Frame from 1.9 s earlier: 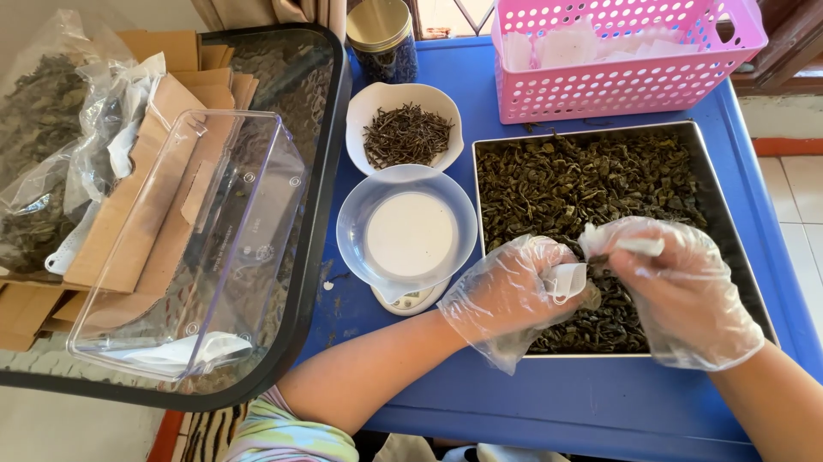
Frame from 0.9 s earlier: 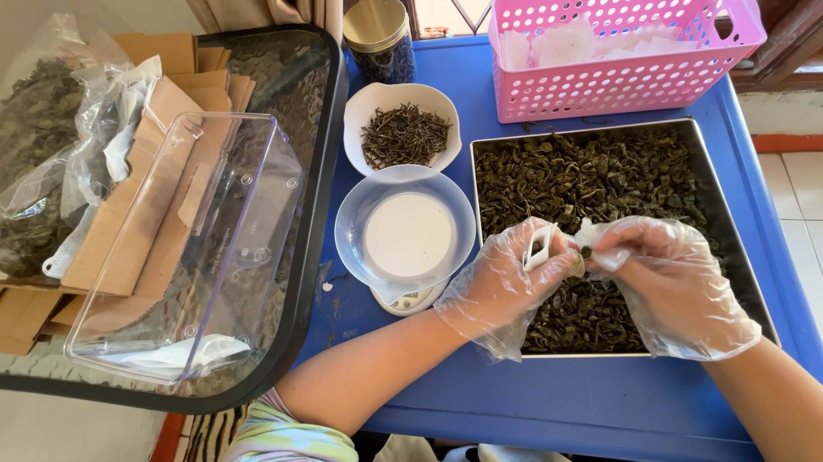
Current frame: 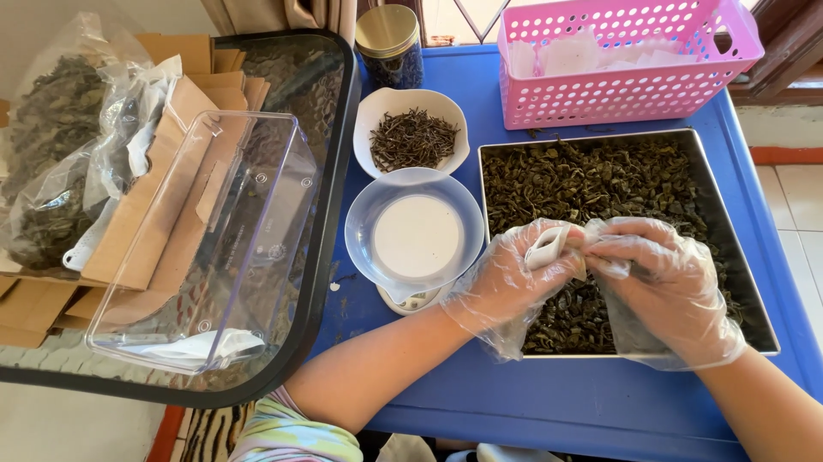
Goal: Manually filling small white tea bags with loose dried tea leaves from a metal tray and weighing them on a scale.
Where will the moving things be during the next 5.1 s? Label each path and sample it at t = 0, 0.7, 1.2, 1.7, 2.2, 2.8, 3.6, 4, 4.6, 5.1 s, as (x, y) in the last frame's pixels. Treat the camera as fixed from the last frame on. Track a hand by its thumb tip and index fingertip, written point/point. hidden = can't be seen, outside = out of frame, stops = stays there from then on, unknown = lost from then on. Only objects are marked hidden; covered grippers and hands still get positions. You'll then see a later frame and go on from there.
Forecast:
small white tea bag: (547, 248) (556, 258) (569, 276) (566, 273) (566, 272) (578, 264) (547, 232) (549, 233) (552, 235) (577, 263)
left hand: (579, 263)/(583, 239) (579, 275)/(587, 252) (598, 299)/(592, 285) (595, 295)/(593, 278) (597, 293)/(594, 276) (589, 278)/(581, 284) (558, 239)/(559, 219) (560, 240)/(556, 227) (565, 243)/(559, 240) (584, 276)/(554, 286)
right hand: (593, 267)/(592, 250) (604, 270)/(614, 252) (609, 281)/(598, 279) (600, 248)/(645, 181) (598, 268)/(591, 238) (620, 262)/(608, 249) (582, 268)/(583, 260) (549, 326)/(541, 303) (594, 274)/(582, 264) (643, 253)/(641, 247)

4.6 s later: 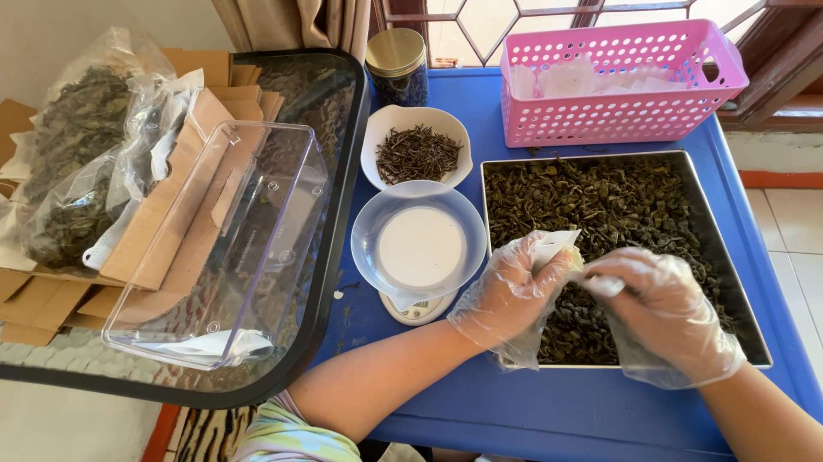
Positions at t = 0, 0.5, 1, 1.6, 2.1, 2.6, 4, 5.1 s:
small white tea bag: (553, 248) (577, 274) (582, 284) (580, 285) (581, 288) (582, 288) (573, 291) (573, 286)
left hand: (565, 255)/(560, 253) (584, 287)/(554, 296) (577, 302)/(587, 294) (582, 309)/(575, 306) (587, 307)/(580, 304) (600, 300)/(582, 306) (588, 308)/(537, 311) (586, 299)/(569, 304)
right hand: (593, 285)/(582, 276) (640, 267)/(638, 261) (622, 273)/(620, 264) (611, 282)/(600, 281) (627, 277)/(624, 262) (620, 281)/(622, 268) (603, 304)/(601, 281) (610, 294)/(605, 262)

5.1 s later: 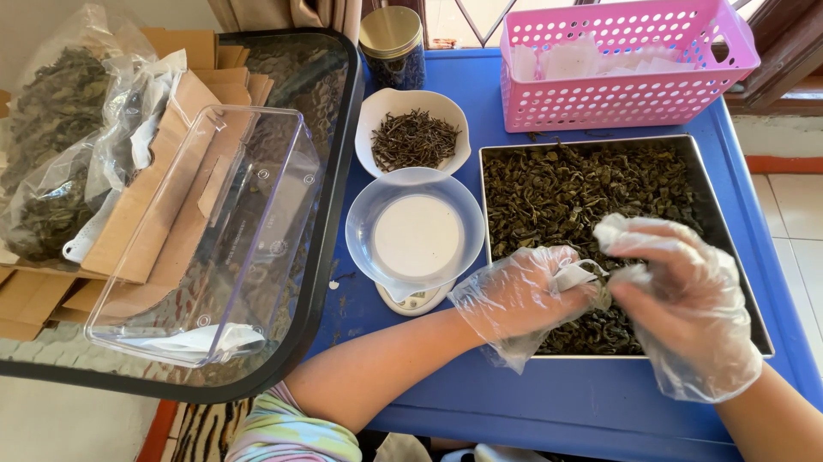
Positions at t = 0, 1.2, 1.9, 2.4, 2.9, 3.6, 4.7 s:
small white tea bag: (574, 276) (571, 278) (574, 263) (579, 264) (582, 249) (580, 256) (585, 256)
left hand: (587, 289)/(569, 294) (596, 294)/(615, 276) (570, 251)/(572, 252) (568, 253)/(573, 253) (585, 269)/(586, 236) (585, 275)/(587, 239) (569, 253)/(579, 251)
right hand: (611, 284)/(608, 252) (586, 299)/(580, 274) (593, 278)/(591, 259) (580, 286)/(567, 269) (603, 260)/(613, 251) (601, 268)/(591, 256) (598, 268)/(588, 253)

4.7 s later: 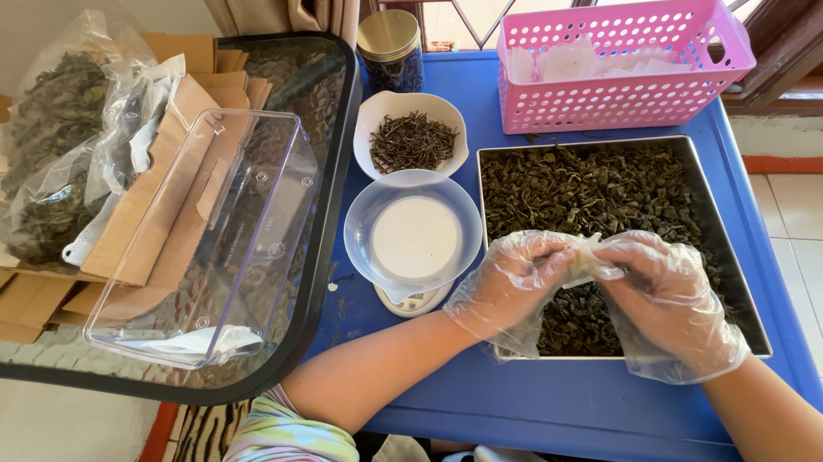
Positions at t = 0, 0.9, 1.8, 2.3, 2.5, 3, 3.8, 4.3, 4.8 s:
small white tea bag: (583, 258) (586, 262) (590, 254) (598, 271) (601, 273) (620, 257) (412, 239) (404, 238) (404, 238)
left hand: (567, 255)/(577, 253) (570, 259)/(579, 249) (589, 280)/(579, 273) (596, 290)/(570, 295) (599, 296)/(573, 304) (588, 312)/(579, 319) (596, 338)/(599, 315) (590, 333)/(574, 325) (583, 338)/(580, 341)
right hand: (596, 270)/(586, 255) (585, 277)/(570, 263) (612, 261)/(616, 253) (589, 288)/(584, 272) (598, 281)/(587, 271) (640, 241)/(642, 235) (416, 231)/(400, 216) (557, 227)/(526, 206) (517, 223)/(544, 223)

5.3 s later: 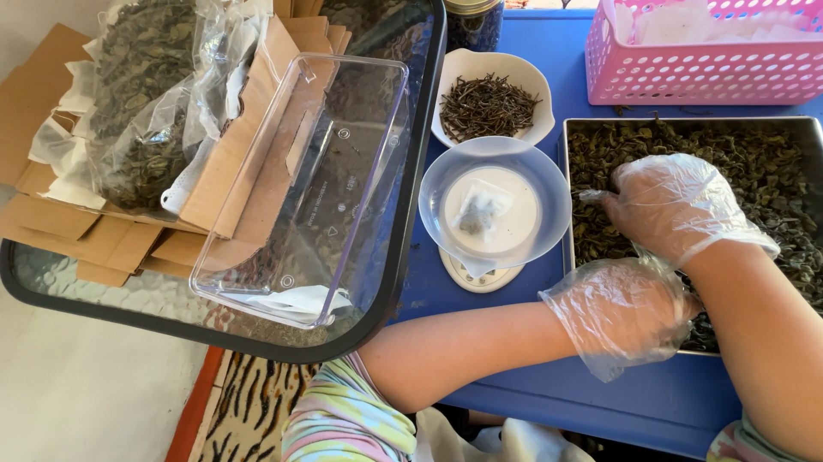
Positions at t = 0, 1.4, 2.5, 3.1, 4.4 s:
small white tea bag: (480, 210) (480, 210) (465, 190) (379, 110) (233, 262)
left hand: (679, 339)/(676, 313) (660, 257)/(674, 283) (695, 408)/(686, 428) outside (108, 269)/(192, 237)
right hand: (603, 198)/(637, 204) (530, 211)/(530, 198) (464, 193)/(476, 175) (363, 102)/(383, 61) (277, 280)/(313, 296)

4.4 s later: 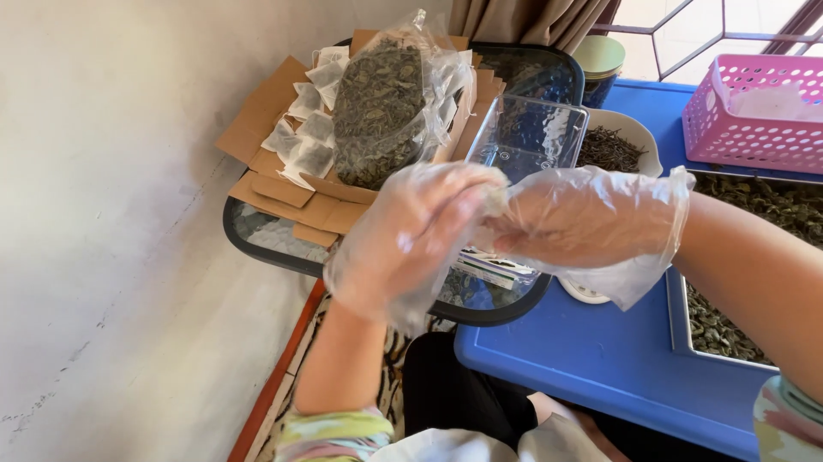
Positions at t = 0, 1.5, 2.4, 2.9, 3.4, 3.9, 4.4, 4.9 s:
small white tea bag: (489, 218) hidden (480, 264) stops
left hand: (477, 197)/(502, 191) (506, 316)/(509, 279) outside/(558, 456) (756, 382)/(735, 376) (729, 335)/(715, 339) (753, 347)/(737, 336) (749, 353)/(725, 343) (762, 351)/(733, 344)

